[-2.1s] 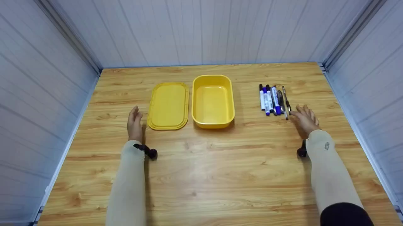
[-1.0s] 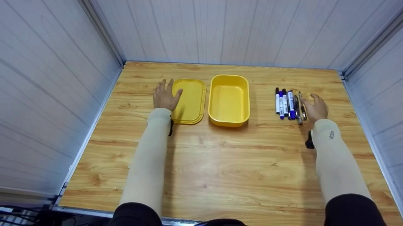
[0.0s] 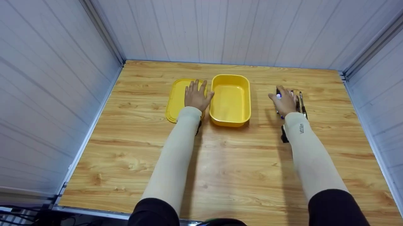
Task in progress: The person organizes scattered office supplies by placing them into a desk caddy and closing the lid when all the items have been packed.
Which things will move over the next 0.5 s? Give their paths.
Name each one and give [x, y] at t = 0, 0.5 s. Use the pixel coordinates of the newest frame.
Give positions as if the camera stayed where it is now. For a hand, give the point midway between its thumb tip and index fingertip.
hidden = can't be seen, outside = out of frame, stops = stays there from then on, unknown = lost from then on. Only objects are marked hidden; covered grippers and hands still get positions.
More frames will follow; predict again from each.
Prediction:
right hand: [272, 88] [264, 90]

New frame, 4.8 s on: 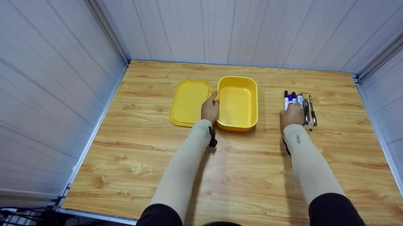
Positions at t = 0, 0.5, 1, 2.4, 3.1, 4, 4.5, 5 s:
white marker with black cap: [286, 104] [287, 104] [290, 102] [292, 99] [293, 98] [291, 98] [287, 98] [284, 99]
right hand: [285, 110] [285, 111] [284, 104] [290, 99] [292, 99] [289, 98] [286, 98] [282, 98]

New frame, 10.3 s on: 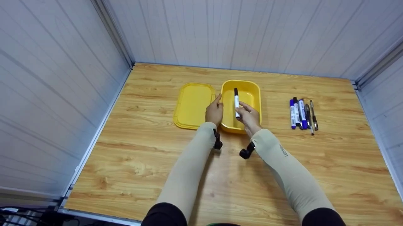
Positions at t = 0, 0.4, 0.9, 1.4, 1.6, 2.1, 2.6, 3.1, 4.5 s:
white marker with black cap: [237, 103] [235, 103] [232, 105] [228, 107] [228, 107] [226, 109] stops
right hand: [235, 104] [233, 103] [229, 104] [226, 107] [225, 108] [224, 110] [223, 111] [223, 109] [258, 98]

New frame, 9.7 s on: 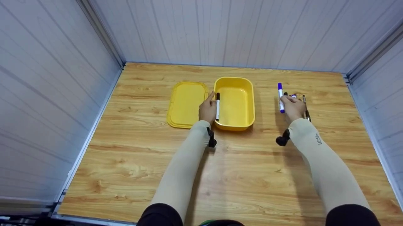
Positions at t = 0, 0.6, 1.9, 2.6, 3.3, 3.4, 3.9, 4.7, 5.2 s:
white marker with blue cap: [281, 98] [277, 97] [266, 96] [260, 97] [254, 96] [253, 96] [248, 97] [241, 98] [236, 98]
right hand: [280, 95] [276, 95] [264, 94] [258, 95] [252, 95] [251, 95] [246, 95] [239, 96] [234, 96]

